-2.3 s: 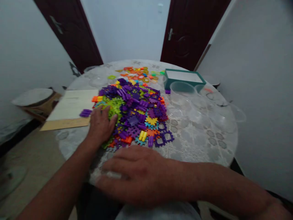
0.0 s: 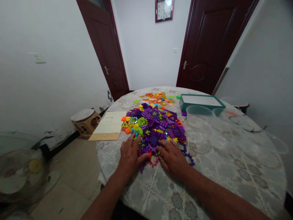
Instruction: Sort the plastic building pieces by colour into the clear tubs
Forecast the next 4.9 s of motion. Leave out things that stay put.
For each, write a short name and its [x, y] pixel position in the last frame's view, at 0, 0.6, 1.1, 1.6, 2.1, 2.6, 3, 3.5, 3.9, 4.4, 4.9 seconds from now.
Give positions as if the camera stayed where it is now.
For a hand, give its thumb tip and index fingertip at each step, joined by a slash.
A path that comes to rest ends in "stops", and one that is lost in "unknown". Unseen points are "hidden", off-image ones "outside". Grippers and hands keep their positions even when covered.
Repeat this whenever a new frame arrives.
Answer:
handful of mixed colour building pieces: hidden hidden hidden [148, 155] [151, 153] [154, 154] [158, 153] [158, 151] [158, 150] [159, 145] [159, 144]
left hand: [147, 152]/[141, 136] [149, 124]/[148, 118] [141, 142]/[141, 135] [152, 169]/[143, 149] [153, 154]/[149, 140] [160, 159]/[151, 140] [162, 157]/[153, 140] [160, 155]/[155, 142] [160, 153]/[153, 139] [157, 150]/[157, 140] [154, 149]/[156, 139]
right hand: [162, 156]/[156, 148] [162, 155]/[156, 147] [166, 154]/[159, 148] [171, 151]/[163, 146] [169, 153]/[161, 149] [169, 153]/[160, 148] [165, 152]/[159, 149] [164, 153]/[159, 150] [165, 152]/[159, 151] [167, 150]/[161, 148] [167, 150]/[162, 146]

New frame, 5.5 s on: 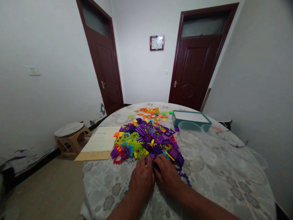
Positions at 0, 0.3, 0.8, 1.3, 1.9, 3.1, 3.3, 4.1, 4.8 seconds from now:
lime green gear piece: hidden hidden hidden hidden [160, 137] [167, 148] [167, 147] [201, 132] [197, 134]
light blue square grid piece: hidden hidden hidden [150, 152] [150, 134] [158, 142] [158, 142] [156, 139] [156, 140]
left hand: [148, 170]/[150, 157] [149, 170]/[150, 157] [147, 165]/[150, 156] [146, 155]/[147, 150] [151, 139]/[149, 142] [158, 146]/[158, 146] stops
right hand: [156, 168]/[152, 167] [157, 168]/[153, 167] [159, 166]/[154, 164] [162, 163]/[157, 162] [166, 159]/[162, 156] [172, 151]/[170, 149] [169, 151]/[170, 148] [206, 135]/[207, 130] [204, 136]/[203, 131]

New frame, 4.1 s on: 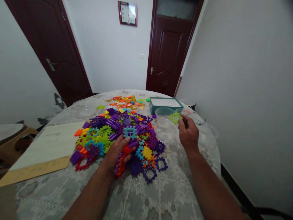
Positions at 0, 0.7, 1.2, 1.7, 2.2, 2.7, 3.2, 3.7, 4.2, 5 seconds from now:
lime green gear piece: [176, 118] [172, 120] [171, 121] [171, 120] [177, 117] [183, 124] stops
light blue square grid piece: [130, 133] [131, 133] [131, 133] [132, 133] [132, 134] [133, 134] [137, 138] [142, 137] [196, 112] [197, 138]
purple ribbed piece: hidden hidden hidden hidden hidden hidden hidden [138, 146] [135, 139] [137, 143]
handful of mixed colour building pieces: [125, 154] [126, 154] [126, 154] [126, 153] [126, 154] [126, 154] [129, 158] [128, 158] [127, 154] [130, 158]
left hand: [132, 138]/[132, 137] [132, 138]/[132, 139] [132, 138]/[131, 140] [133, 137]/[131, 142] [135, 139]/[131, 140] [134, 139]/[132, 141] [137, 142]/[138, 139] [138, 141]/[138, 139] [137, 139]/[135, 141] [139, 142]/[140, 141]
right hand: [180, 121]/[181, 115] [178, 121]/[177, 116] [177, 121]/[175, 117] [177, 120]/[175, 116] [183, 119]/[182, 115] [192, 112]/[190, 109] [145, 137]/[144, 129] [143, 138]/[145, 135] [198, 114]/[196, 109] [146, 143]/[144, 130]

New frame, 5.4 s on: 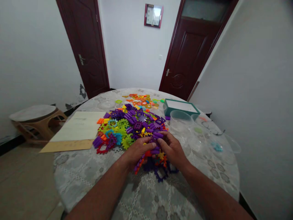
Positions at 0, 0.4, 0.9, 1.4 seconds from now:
purple ribbed piece: [158, 136] [163, 133] [180, 102] hidden
left hand: [158, 144]/[158, 143] [156, 142]/[156, 143] [153, 136]/[153, 139] [155, 137]/[153, 143]
right hand: [159, 140]/[157, 134] [164, 136]/[162, 132] [181, 104]/[181, 102] [171, 120]/[167, 120]

